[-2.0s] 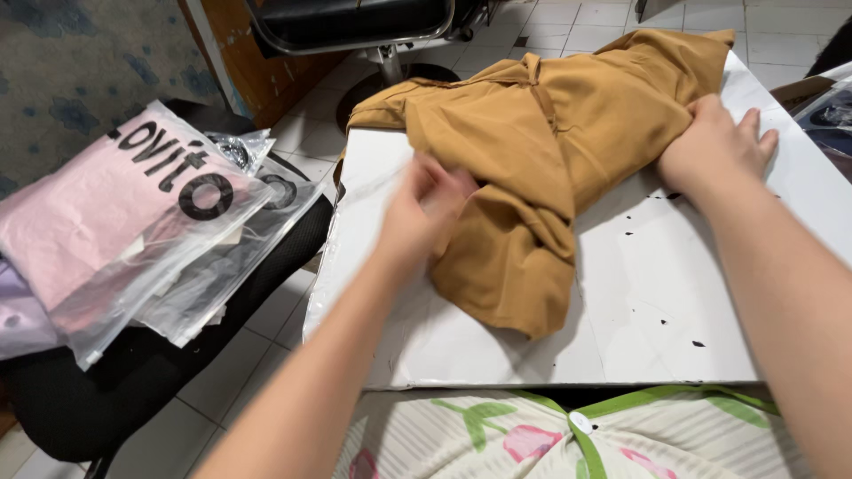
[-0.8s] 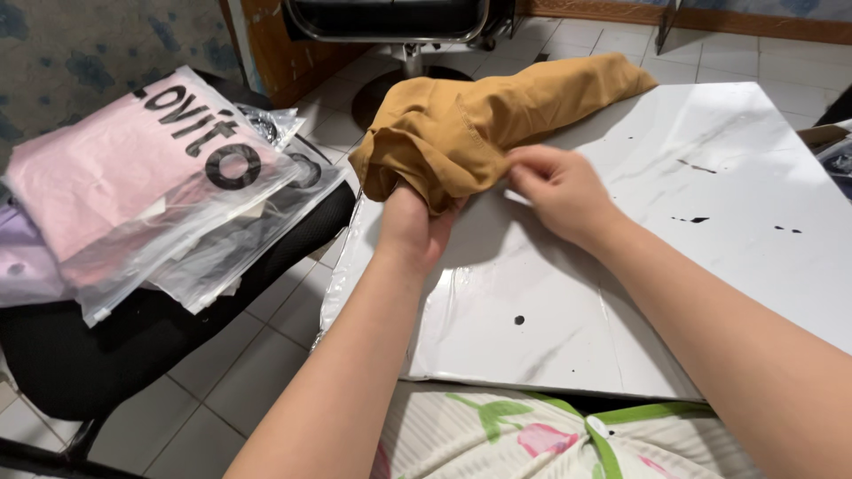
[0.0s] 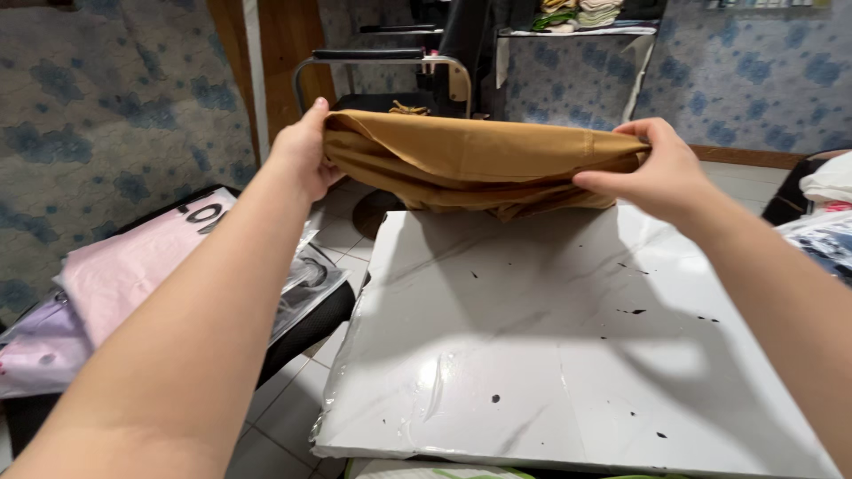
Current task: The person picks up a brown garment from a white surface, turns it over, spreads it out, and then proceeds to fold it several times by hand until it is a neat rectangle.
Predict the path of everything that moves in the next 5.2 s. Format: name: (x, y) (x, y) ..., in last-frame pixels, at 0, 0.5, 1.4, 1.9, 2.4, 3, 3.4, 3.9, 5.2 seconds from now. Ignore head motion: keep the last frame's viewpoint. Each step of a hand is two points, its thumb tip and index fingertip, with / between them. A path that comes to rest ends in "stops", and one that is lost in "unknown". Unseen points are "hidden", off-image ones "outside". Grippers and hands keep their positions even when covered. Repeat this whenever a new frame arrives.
mustard brown garment: (482, 160) (486, 213) (519, 167) (483, 240) (523, 266) (540, 298) (535, 330) (573, 365) (554, 361)
left hand: (323, 100)/(345, 119) (318, 150)/(345, 171) (282, 147)/(304, 144) (366, 275)/(373, 268) (436, 280)/(420, 210) (461, 279)/(461, 274) (465, 318)/(465, 312) (499, 279)/(511, 267) (511, 286)/(512, 285)
right hand: (591, 180)/(624, 142) (667, 199)/(653, 192) (790, 137)/(769, 142) (522, 273)/(524, 241) (562, 329)/(557, 327) (539, 237)/(546, 244) (520, 273)/(535, 280) (559, 329)/(567, 336) (525, 296)/(521, 281)

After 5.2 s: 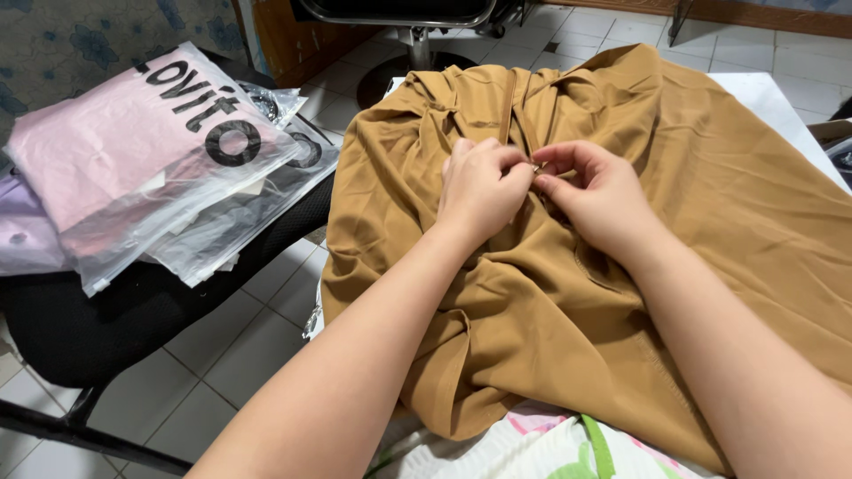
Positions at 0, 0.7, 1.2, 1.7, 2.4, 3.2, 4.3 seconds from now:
left hand: (525, 168)/(525, 168) (522, 161)/(527, 156) (536, 174)/(530, 175) (530, 168)/(525, 165) (521, 154)/(523, 148) (531, 153)/(531, 152) (516, 149)/(511, 148)
right hand: (540, 180)/(537, 163) (551, 175)/(547, 165) (543, 145)/(549, 155) (557, 147)/(556, 159) (534, 166)/(547, 159) (539, 158)/(545, 160) (537, 158)/(540, 147)

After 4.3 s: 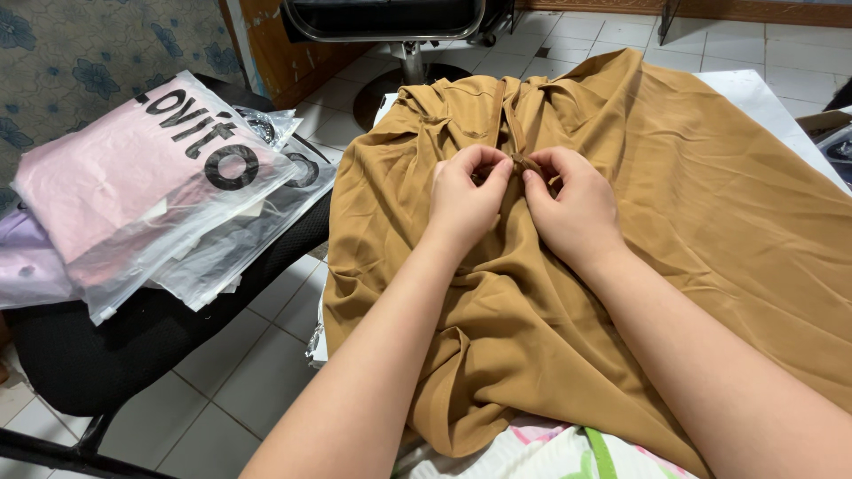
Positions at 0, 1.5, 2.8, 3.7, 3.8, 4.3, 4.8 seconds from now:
mustard brown garment: (552, 259) (568, 263) (541, 256) (534, 255) (538, 265) (569, 286) (567, 263)
left hand: (507, 165)/(503, 165) (519, 161)/(500, 153) (377, 134)/(383, 136) (455, 160)/(447, 158) (482, 169)/(475, 164) (580, 240)/(570, 231) (522, 139)/(490, 105)
right hand: (528, 174)/(531, 163) (580, 196)/(579, 184) (597, 169)/(625, 137) (565, 157)/(587, 119) (599, 171)/(623, 131) (595, 136)/(622, 71) (549, 174)/(555, 138)

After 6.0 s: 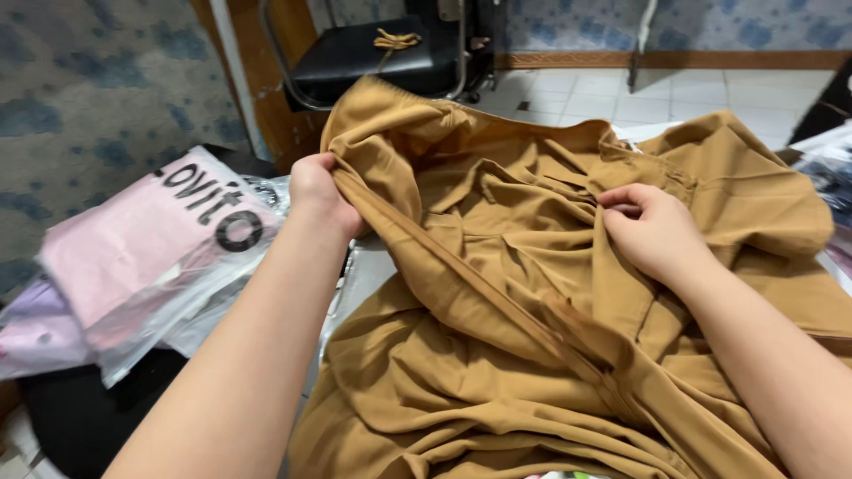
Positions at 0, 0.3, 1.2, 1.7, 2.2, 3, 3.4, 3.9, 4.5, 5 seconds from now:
mustard brown garment: (559, 293) (558, 296) (554, 304) (558, 304) (553, 295) (542, 300) (545, 293) (566, 292) (557, 292) (556, 294)
left hand: (339, 148)/(370, 137) (395, 172)/(407, 184) (449, 125)/(473, 134) (404, 158)/(447, 149) (397, 110)/(430, 110) (452, 176)/(457, 198) (444, 170)/(458, 202) (421, 141)/(440, 152) (439, 161)/(462, 175) (474, 177)/(481, 204)
right hand: (608, 214)/(604, 203) (543, 203)/(532, 190) (494, 186)/(497, 173) (506, 174)/(481, 194) (544, 110)/(535, 127) (489, 191)/(487, 185) (500, 185)/(504, 163) (551, 145)/(540, 156) (485, 234)/(488, 233) (600, 151)/(595, 165)

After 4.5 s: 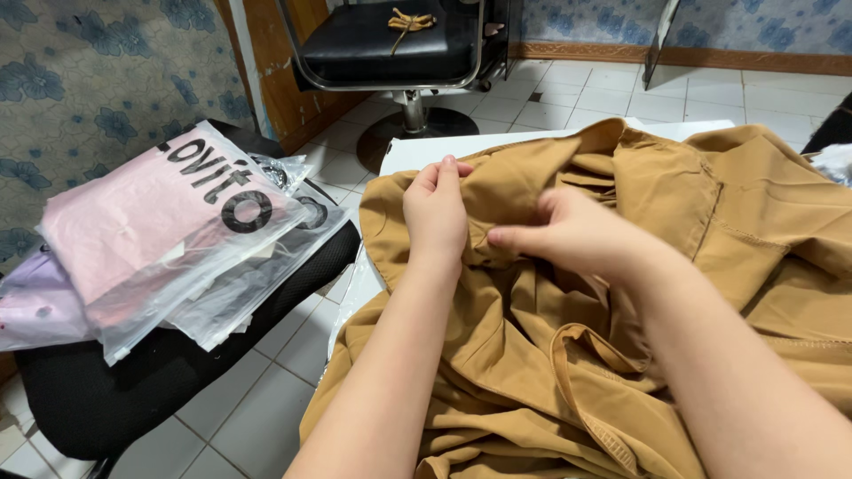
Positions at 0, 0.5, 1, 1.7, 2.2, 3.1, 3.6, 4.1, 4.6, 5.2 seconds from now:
mustard brown garment: (566, 299) (564, 300) (566, 303) (540, 317) (536, 323) (534, 310) (536, 310) (530, 309) (526, 305) (529, 312)
left hand: (447, 160)/(470, 175) (483, 177)/(488, 205) (502, 151)/(471, 154) (395, 111)/(388, 78) (466, 222)/(452, 197) (469, 132)/(485, 127) (525, 166)/(517, 180) (454, 95)/(510, 106) (498, 114)/(519, 131) (547, 98)/(521, 97)
right hand: (494, 237)/(496, 236) (615, 154)/(608, 168) (510, 214)/(508, 172) (498, 272)/(490, 231) (537, 171)/(506, 167) (549, 163)/(534, 162) (575, 124)/(545, 141) (576, 149)/(569, 143) (543, 131)/(525, 150) (536, 120)/(509, 125)

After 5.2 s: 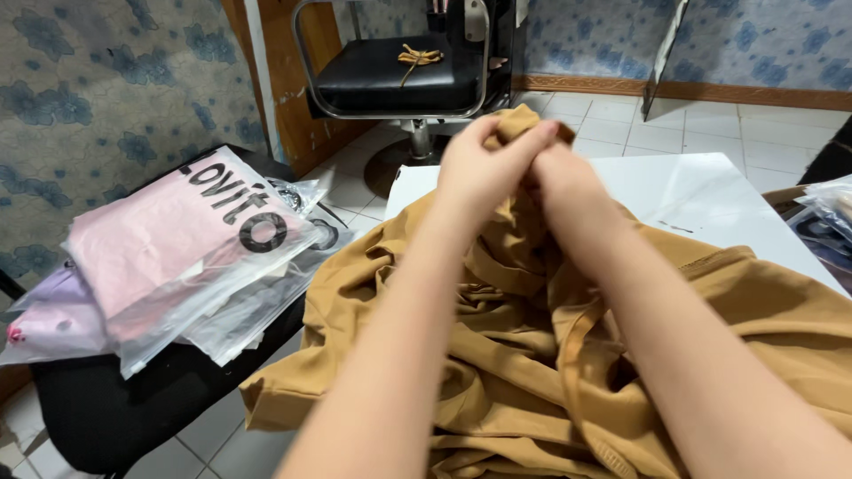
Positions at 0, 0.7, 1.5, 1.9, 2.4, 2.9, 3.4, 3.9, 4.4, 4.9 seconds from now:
mustard brown garment: (532, 333) (534, 337) (533, 340) (533, 339) (535, 343) (533, 342) (542, 349) (566, 324) (571, 320) (564, 277)
left hand: (545, 134)/(521, 131) (457, 156)/(454, 135) (496, 224)/(488, 222) (453, 183)/(446, 180) (425, 181)/(430, 166) (461, 171)/(444, 198) (445, 285)/(424, 226) (417, 175)/(415, 193) (441, 234)/(415, 170) (498, 239)/(485, 210)
right hand: (535, 153)/(510, 157) (556, 194)/(566, 209) (597, 190)/(583, 194) (572, 205)/(567, 198) (545, 223)/(546, 190) (590, 195)/(584, 207) (583, 332)/(604, 281) (579, 231)/(580, 178) (623, 310)/(665, 258) (613, 225)/(628, 191)

